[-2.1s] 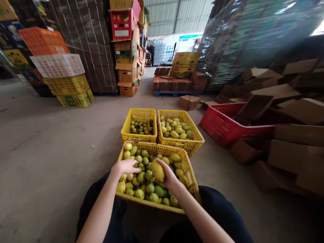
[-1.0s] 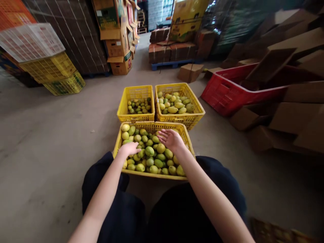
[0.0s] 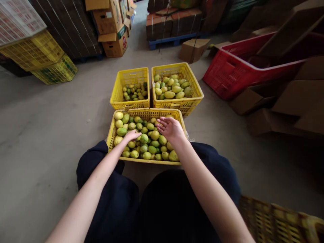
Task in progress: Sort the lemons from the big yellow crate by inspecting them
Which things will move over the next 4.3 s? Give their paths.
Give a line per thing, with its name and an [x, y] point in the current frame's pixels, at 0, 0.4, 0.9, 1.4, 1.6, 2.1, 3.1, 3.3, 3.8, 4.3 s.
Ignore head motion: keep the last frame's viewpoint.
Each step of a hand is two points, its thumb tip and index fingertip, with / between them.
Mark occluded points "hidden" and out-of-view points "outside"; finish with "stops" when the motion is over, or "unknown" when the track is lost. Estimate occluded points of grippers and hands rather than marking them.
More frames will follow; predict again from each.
yellow-green oval lemon: hidden [158, 128] [158, 125] [154, 123] [152, 124] [144, 125] [135, 124] [130, 122] [130, 131] [129, 132]
large green lemon: [122, 132] [122, 132] [124, 129] [113, 110] [119, 121] [130, 129] [130, 138] [129, 140] [140, 127] [138, 130]
left hand: [142, 133]/[140, 134] [127, 122]/[127, 122] [126, 135]/[123, 128] [106, 105]/[123, 107] [114, 113]/[126, 112] [125, 119]/[130, 118] [129, 120]/[135, 118] [126, 117]/[132, 114] [127, 119]/[136, 114] [126, 120]/[132, 116]
right hand: [163, 120]/[162, 117] [155, 119]/[154, 120] [163, 119]/[162, 118] [156, 115]/[152, 120] [153, 116]/[151, 119] [146, 120]/[145, 119] [127, 145]/[125, 130] [126, 149]/[124, 131] [132, 134]/[141, 120] [131, 139]/[137, 124]

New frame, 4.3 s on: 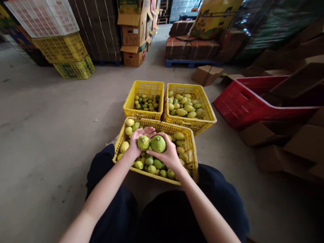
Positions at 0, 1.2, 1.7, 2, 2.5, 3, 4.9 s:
yellow-green oval lemon: [143, 142] [146, 137] [145, 141] [146, 143] [146, 143] [146, 142] [149, 138]
left hand: [143, 129]/[150, 126] [145, 130]/[146, 126] [143, 129]/[144, 131] [143, 129]/[146, 135] [144, 130]/[146, 136] [145, 128]/[147, 131] [147, 130]/[148, 132]
right hand: [147, 151]/[154, 137] [157, 135]/[158, 138] [165, 132]/[157, 139] [165, 135]/[157, 141] [165, 135]/[157, 141] [167, 133]/[158, 141] unknown

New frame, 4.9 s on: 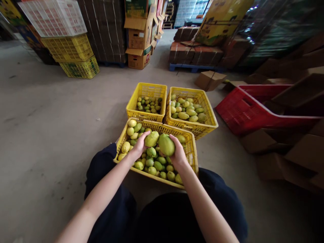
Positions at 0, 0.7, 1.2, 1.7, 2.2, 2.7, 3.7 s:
yellow-green oval lemon: [151, 139] [147, 137] [146, 136] [147, 137] [147, 141] [148, 144] [152, 104]
large green lemon: hidden [167, 141] [165, 143] [165, 144] [166, 146] [167, 147] [189, 140]
left hand: [150, 131]/[150, 133] [146, 130]/[152, 133] [142, 127]/[149, 129] [145, 129]/[150, 130] [147, 132]/[153, 132] [150, 133]/[154, 136] [139, 103]/[140, 102]

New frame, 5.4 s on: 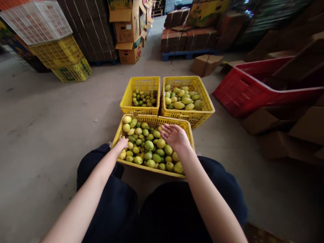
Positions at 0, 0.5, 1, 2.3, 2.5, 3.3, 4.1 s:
large bumpy yellow lemon: [129, 145] [137, 140] [170, 135] [159, 129] [157, 130] [149, 132] [152, 137]
small dark green lemon: hidden hidden hidden [142, 128] [140, 130] stops
left hand: [132, 148]/[131, 143] [142, 139]/[140, 136] [139, 137]/[139, 137] [138, 124]/[146, 123] [137, 124]/[143, 123] [133, 122]/[139, 122] [134, 120]/[143, 126]
right hand: [168, 127]/[166, 124] [172, 128]/[171, 126] [171, 127]/[171, 128] [164, 122]/[156, 124] [161, 121]/[153, 126] [142, 138]/[147, 130] [144, 146]/[147, 133]

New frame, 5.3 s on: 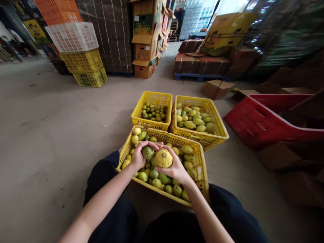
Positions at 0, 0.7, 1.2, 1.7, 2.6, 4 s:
large bumpy yellow lemon: [163, 159] [164, 156] [164, 153] [163, 156] [175, 157] [172, 148]
small dark green lemon: [148, 153] [150, 151] [151, 151] [150, 153] [150, 144] [156, 144]
left hand: [148, 141]/[155, 149] [148, 137]/[155, 140] [148, 142]/[152, 142] [149, 142]/[151, 146] [148, 135]/[151, 137] [156, 131]/[162, 126]
right hand: [154, 168]/[158, 147] [161, 152]/[161, 144] [165, 144]/[158, 150] [162, 144]/[160, 149] [179, 147]/[171, 149] [175, 137]/[172, 138]

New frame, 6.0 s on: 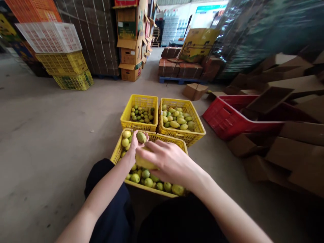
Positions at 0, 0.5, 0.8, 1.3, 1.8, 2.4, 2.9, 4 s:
large bumpy yellow lemon: [146, 159] [155, 150] [160, 145] [167, 138] [160, 144] [157, 145] [158, 145] [177, 145]
small dark green lemon: [141, 137] [142, 137] [142, 136] [142, 136] [147, 143] [144, 142] [147, 139] hidden
left hand: [138, 130]/[143, 133] [138, 130]/[140, 131] [137, 129]/[140, 130] [137, 128]/[143, 127] [144, 130]/[151, 130] [141, 133]/[147, 131] [144, 134]/[148, 133] [158, 169]/[155, 169]

